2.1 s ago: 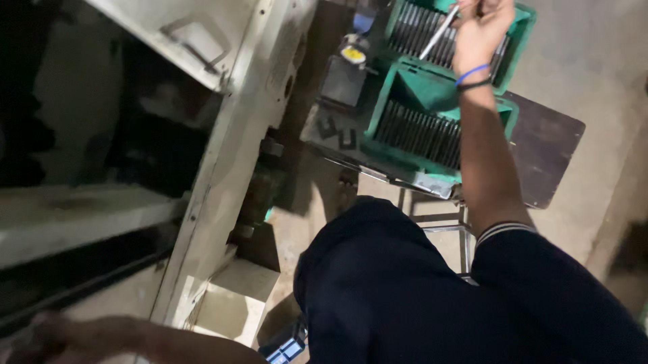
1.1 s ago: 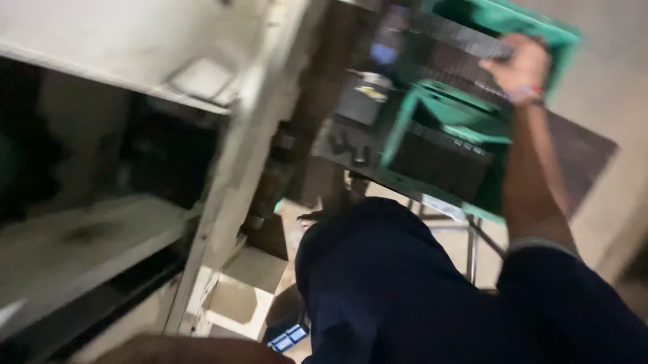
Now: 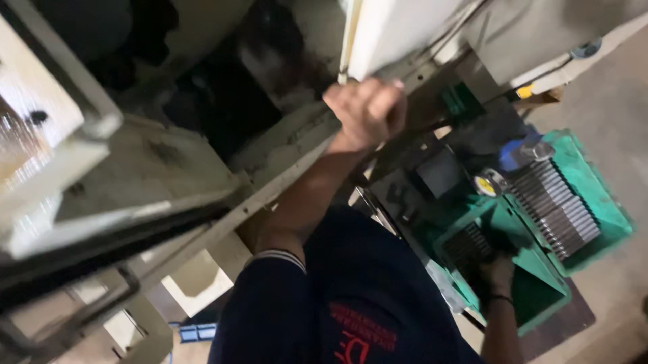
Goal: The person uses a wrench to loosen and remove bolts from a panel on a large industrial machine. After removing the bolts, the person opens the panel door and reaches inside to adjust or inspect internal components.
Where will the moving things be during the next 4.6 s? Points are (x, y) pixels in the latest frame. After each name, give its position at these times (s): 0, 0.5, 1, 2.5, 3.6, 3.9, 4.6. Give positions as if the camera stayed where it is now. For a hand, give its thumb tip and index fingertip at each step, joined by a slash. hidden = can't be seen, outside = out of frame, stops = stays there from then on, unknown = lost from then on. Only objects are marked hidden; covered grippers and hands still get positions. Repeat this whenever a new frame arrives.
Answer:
dark steel rod: hidden (507, 247) (537, 259) (384, 102) hidden hidden hidden
machined steel rod: hidden hidden hidden (341, 133) (217, 30) (219, 30) (208, 20)
white sliding machine door with handle and windows: (415, 30) outside stops
left hand: (402, 80)/(401, 78) (365, 62)/(357, 60) outside (382, 118)/(367, 97) (205, 0)/outside outside outside/(230, 0)
right hand: (473, 248)/(490, 240) (487, 243)/(511, 236) (533, 256)/(570, 262) (407, 86)/(399, 78) (407, 34)/(434, 41) (410, 32)/(436, 36) (412, 36)/(435, 41)

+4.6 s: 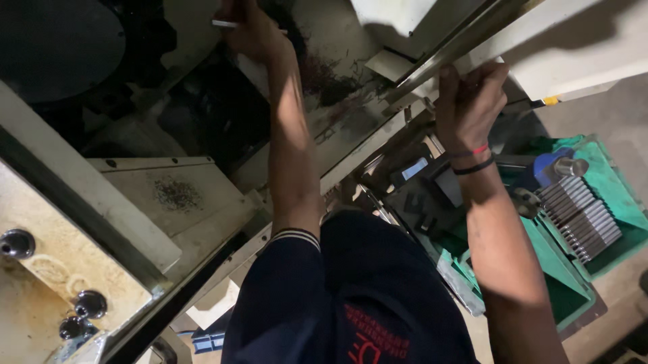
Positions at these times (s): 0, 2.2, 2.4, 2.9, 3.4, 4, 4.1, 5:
machined steel rod: (229, 24) hidden hidden (276, 150) (218, 172) (127, 206) (132, 200) (110, 298)
white sliding machine door with handle and windows: (557, 45) (465, 39) (459, 42) (415, 73) (311, 106) (228, 152) (223, 149) (196, 152)
white sliding machine door with handle and windows: (130, 343) (130, 343) (130, 343) (130, 343) (9, 311) (31, 273) (36, 263) (67, 231)
left hand: outside/(253, 6) outside/(282, 13) (258, 11)/(278, 26) (283, 134)/(296, 146) (120, 217)/(82, 221) (145, 198)/(99, 184) (144, 193)/(106, 177) (117, 290)/(60, 290)
right hand: (449, 69)/(471, 76) (380, 88)/(418, 85) (374, 91)/(413, 86) (337, 99)/(364, 91) (265, 131)/(272, 113) (157, 196)/(155, 167) (150, 192)/(152, 163) (140, 165)/(146, 143)

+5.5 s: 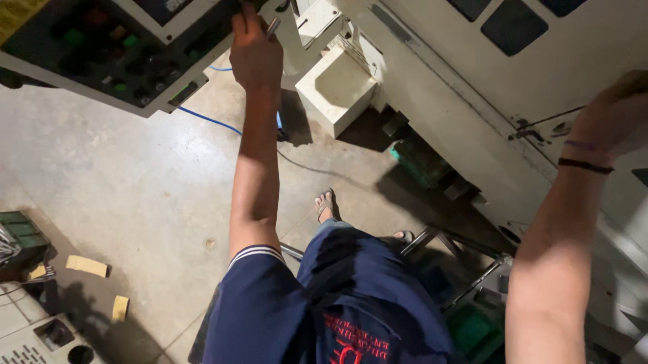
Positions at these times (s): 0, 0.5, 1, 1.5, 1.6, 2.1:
machined steel rod: (271, 28) (273, 12) hidden hidden hidden (386, 213)
white sliding machine door with handle and windows: (626, 182) outside (631, 178) outside outside outside
white sliding machine door with handle and windows: (526, 51) (526, 51) (526, 51) (526, 51) (526, 51) outside
left hand: (264, 24)/outside (261, 15)/outside (258, 27)/(259, 31) (306, 110)/(302, 104) (335, 139)/(328, 140) (398, 217)/(389, 206)
right hand: (637, 82)/(623, 89) outside (632, 99)/outside (611, 95)/outside (587, 95)/(645, 98) (535, 82)/(612, 69)

